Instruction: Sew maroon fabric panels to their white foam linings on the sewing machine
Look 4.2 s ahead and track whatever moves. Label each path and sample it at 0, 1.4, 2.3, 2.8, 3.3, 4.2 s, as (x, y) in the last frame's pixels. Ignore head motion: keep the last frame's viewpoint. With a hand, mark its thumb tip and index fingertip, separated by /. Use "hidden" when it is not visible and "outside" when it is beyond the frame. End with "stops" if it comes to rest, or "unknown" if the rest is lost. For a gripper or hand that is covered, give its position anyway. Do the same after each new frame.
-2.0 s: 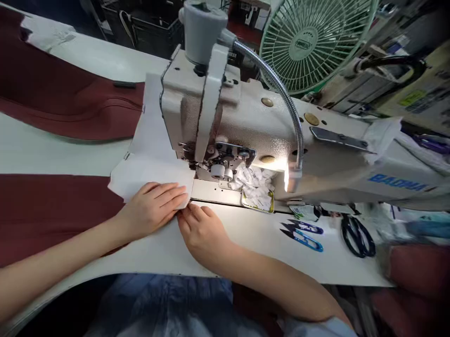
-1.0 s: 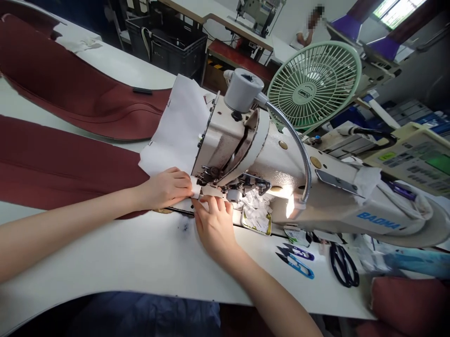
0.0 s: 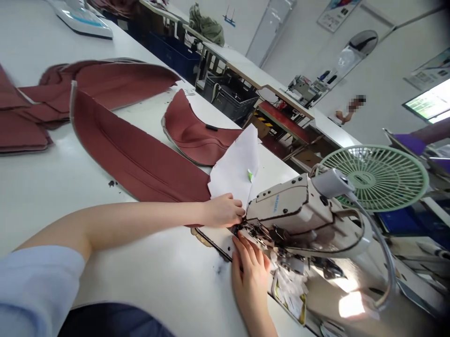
long maroon panel with white lining: (190, 178) hidden hidden hidden hidden (69, 209)

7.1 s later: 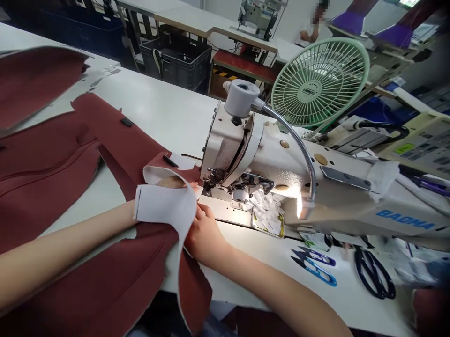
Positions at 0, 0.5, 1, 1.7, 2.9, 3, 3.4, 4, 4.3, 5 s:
large maroon panel with long foam-backed strip: (130, 211) (130, 201) (135, 216) (142, 238) (158, 224) (158, 224) (156, 224) (162, 224) (164, 228) (164, 222)
curved maroon piece with white backing: (172, 206) (207, 220) (53, 197) (111, 182) (132, 180) (133, 181) (135, 180) (140, 179) (142, 180) (148, 182)

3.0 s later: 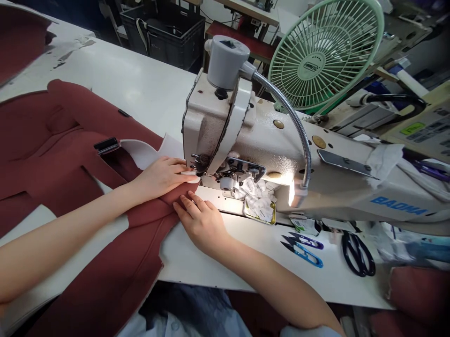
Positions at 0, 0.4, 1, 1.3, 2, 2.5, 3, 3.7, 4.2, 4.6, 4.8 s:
large maroon panel with long foam-backed strip: (148, 213) (146, 213) (154, 214) (156, 218) (158, 214) (159, 209) (161, 220) stops
curved maroon piece with white backing: (112, 168) (114, 167) (119, 166) (121, 167) (128, 169) (125, 167) (131, 175) (119, 182) (112, 181) stops
small white fabric label: hidden hidden hidden hidden hidden hidden hidden (263, 213) (202, 194) (193, 189) (195, 188)
left hand: (184, 178)/(195, 178) (185, 180)/(193, 184) (194, 178)/(192, 183) (199, 180)/(194, 185) (192, 177)/(189, 185) (190, 173)/(188, 179) (188, 187)/(188, 194) (185, 181)/(190, 188) (195, 193)/(185, 195) (193, 188)/(189, 192) (193, 186)/(190, 192)
right hand: (183, 217)/(175, 204) (178, 224)/(172, 211) (185, 213)/(180, 199) (187, 210)/(181, 196) (188, 208)/(185, 194) (190, 204)/(185, 191) (193, 211)/(189, 196) (269, 219)/(265, 216) (211, 202)/(207, 203) (195, 191)/(197, 189) (194, 191)/(197, 195)

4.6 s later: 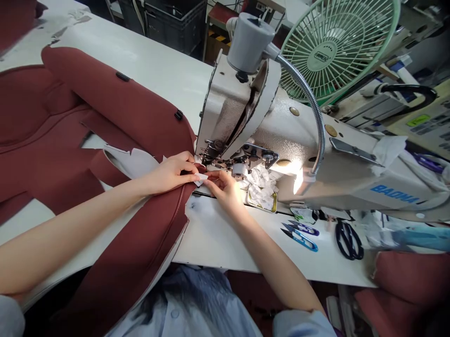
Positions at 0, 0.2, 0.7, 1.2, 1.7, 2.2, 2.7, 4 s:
large maroon panel with long foam-backed strip: (167, 204) (168, 204) (167, 204) (166, 206) (166, 203) (162, 211) (161, 213) (160, 223)
curved maroon piece with white backing: (123, 167) (125, 168) (124, 168) (123, 167) (121, 165) (123, 172) (125, 175) (129, 182)
left hand: (201, 176)/(197, 181) (201, 175)/(197, 181) (200, 176)/(194, 182) (201, 176)/(194, 181) (199, 172)/(194, 168) (202, 169)/(194, 172) (198, 174)/(197, 177) (197, 179)/(196, 181)
right hand: (203, 180)/(204, 178) (202, 180)/(204, 184) (207, 179)/(207, 184) (206, 178)/(207, 183) (206, 175)/(207, 179) (206, 169)/(205, 173) (207, 169)/(205, 174) (195, 197)/(190, 189)

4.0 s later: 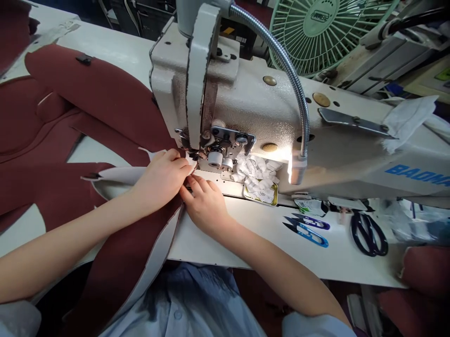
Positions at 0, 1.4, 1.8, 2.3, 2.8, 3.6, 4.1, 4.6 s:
large maroon panel with long foam-backed strip: (148, 220) (165, 205) (169, 206) (169, 207) (150, 206) (129, 197) (135, 205) (132, 196)
curved maroon piece with white backing: (112, 180) (103, 189) (102, 189) (106, 180) (104, 161) (100, 150) (98, 170) (96, 150)
left hand: (185, 173)/(186, 175) (166, 176)/(178, 177) (183, 173)/(187, 171) (186, 172)/(185, 175) (185, 168)/(187, 170) (184, 160)/(184, 166) (170, 175)/(171, 175) (186, 167)/(182, 171)
right hand: (185, 192)/(180, 184) (199, 202)/(193, 201) (201, 204)/(198, 202) (198, 198)/(190, 185) (192, 186)/(187, 177) (187, 176)/(186, 171) (185, 192)/(180, 183) (181, 188)/(177, 176)

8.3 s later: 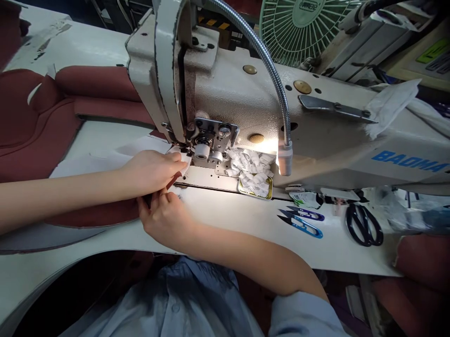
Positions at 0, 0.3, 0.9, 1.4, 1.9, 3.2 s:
large maroon panel with long foam-backed strip: (116, 208) (118, 209) (128, 215) (134, 217) (121, 97) (96, 74)
curved maroon piece with white backing: (112, 164) (138, 148) (140, 149) (145, 145) (143, 146) (155, 138)
left hand: (171, 171)/(179, 168) (174, 168)/(178, 167) (178, 166)/(179, 168) (170, 171)/(177, 175) (173, 173)/(179, 173) (167, 180)/(170, 181)
right hand: (150, 208)/(145, 197) (158, 208)/(150, 195) (179, 200)/(166, 192) (179, 198)/(171, 187) (178, 198)/(174, 187) (177, 210)/(168, 195)

